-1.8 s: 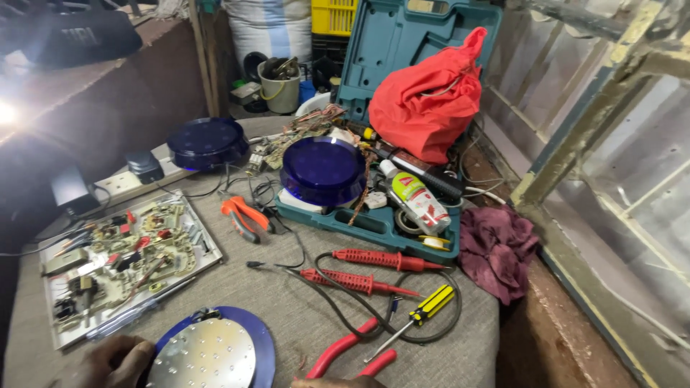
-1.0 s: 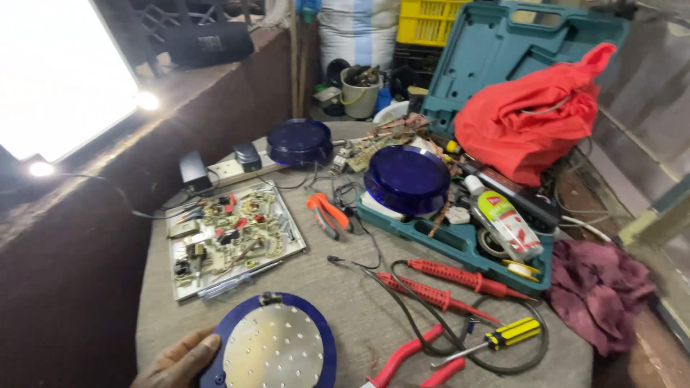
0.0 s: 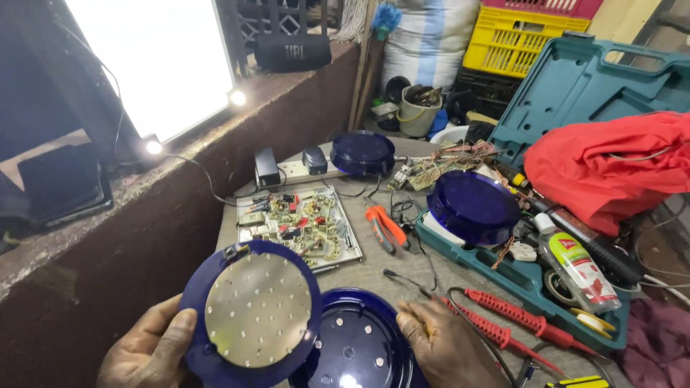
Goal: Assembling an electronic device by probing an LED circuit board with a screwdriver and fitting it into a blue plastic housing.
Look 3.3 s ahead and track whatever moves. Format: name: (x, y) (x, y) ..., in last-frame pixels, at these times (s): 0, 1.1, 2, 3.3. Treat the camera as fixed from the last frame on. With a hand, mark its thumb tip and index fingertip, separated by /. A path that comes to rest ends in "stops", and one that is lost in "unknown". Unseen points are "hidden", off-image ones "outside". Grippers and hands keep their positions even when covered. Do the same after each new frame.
round blue base plate with LED board: (251, 313) (324, 325) (337, 309) (334, 306)
translucent dark blue round housing: (354, 347) outside stops
left hand: (192, 312)/(197, 296) (255, 312)/(266, 290) (283, 314)/(271, 284) (273, 311)/(279, 295)
right hand: (400, 316)/(399, 302) (389, 337)/(388, 325) (401, 332)/(403, 320) (396, 329)/(397, 289)

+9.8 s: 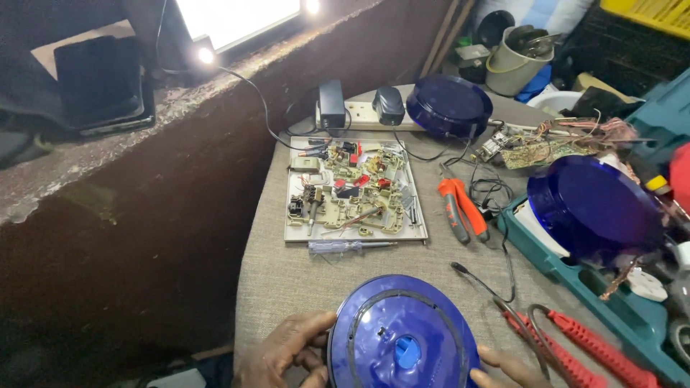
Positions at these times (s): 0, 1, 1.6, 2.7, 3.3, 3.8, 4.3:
round blue base plate with LED board: (403, 347) (401, 354) (397, 353) (392, 350) (398, 354) (401, 366) (404, 362)
left hand: (327, 373)/(338, 314) outside/(340, 311) (338, 382)/(334, 314) (318, 344)/(326, 307) (327, 351)/(341, 300) (342, 337)/(348, 309) (352, 324)/(357, 319)

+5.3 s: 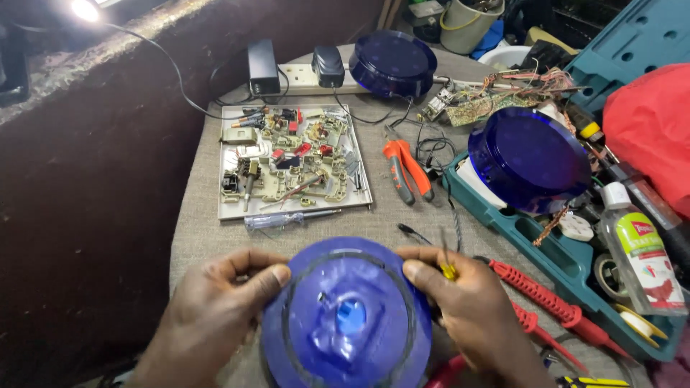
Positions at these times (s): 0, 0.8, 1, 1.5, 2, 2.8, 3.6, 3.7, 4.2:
round blue base plate with LED board: (347, 317) (351, 335) (350, 342) (348, 343) (347, 332) (349, 329) (354, 330) stops
small yellow-handled screwdriver: (447, 265) (438, 268) (435, 273) (431, 278) stops
left hand: (287, 273)/(297, 269) (292, 287)/(294, 289) (292, 294)/(297, 298) (288, 301)/(299, 306) (288, 294)/(296, 290) (289, 298)/(294, 297) stops
right hand: (408, 269)/(394, 258) (405, 275)/(394, 265) (403, 280)/(390, 270) (401, 283)/(387, 273) (400, 279)/(384, 269) stops

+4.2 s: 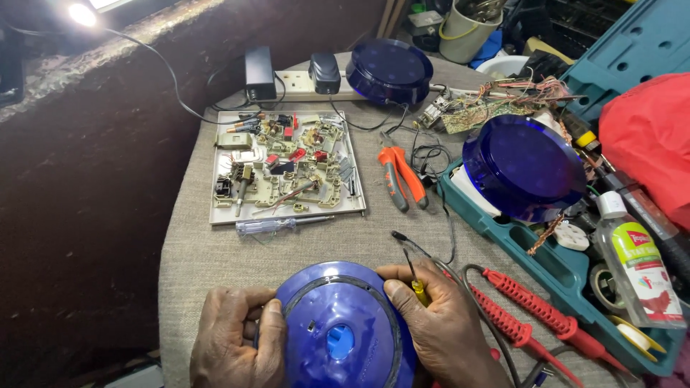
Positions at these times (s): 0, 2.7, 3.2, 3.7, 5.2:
round blue base plate with LED board: (342, 337) hidden hidden (328, 322) (331, 336)
small yellow-handled screwdriver: (417, 287) hidden outside (578, 385) hidden

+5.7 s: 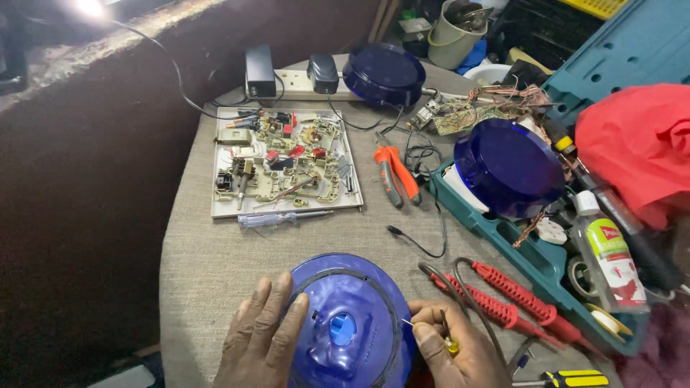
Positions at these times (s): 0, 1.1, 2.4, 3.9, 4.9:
round blue base plate with LED board: (345, 324) (346, 325) (342, 326) (338, 333) (336, 335)
small yellow-handled screwdriver: (451, 343) hidden (447, 370) (415, 378) (405, 379)
left hand: (334, 381)/(303, 300) (297, 345)/(299, 300) (307, 357)/(303, 301) outside outside
right hand: (418, 325)/(410, 324) (384, 376)/outside (428, 370)/(431, 356) outside/(412, 335) outside/(397, 339)

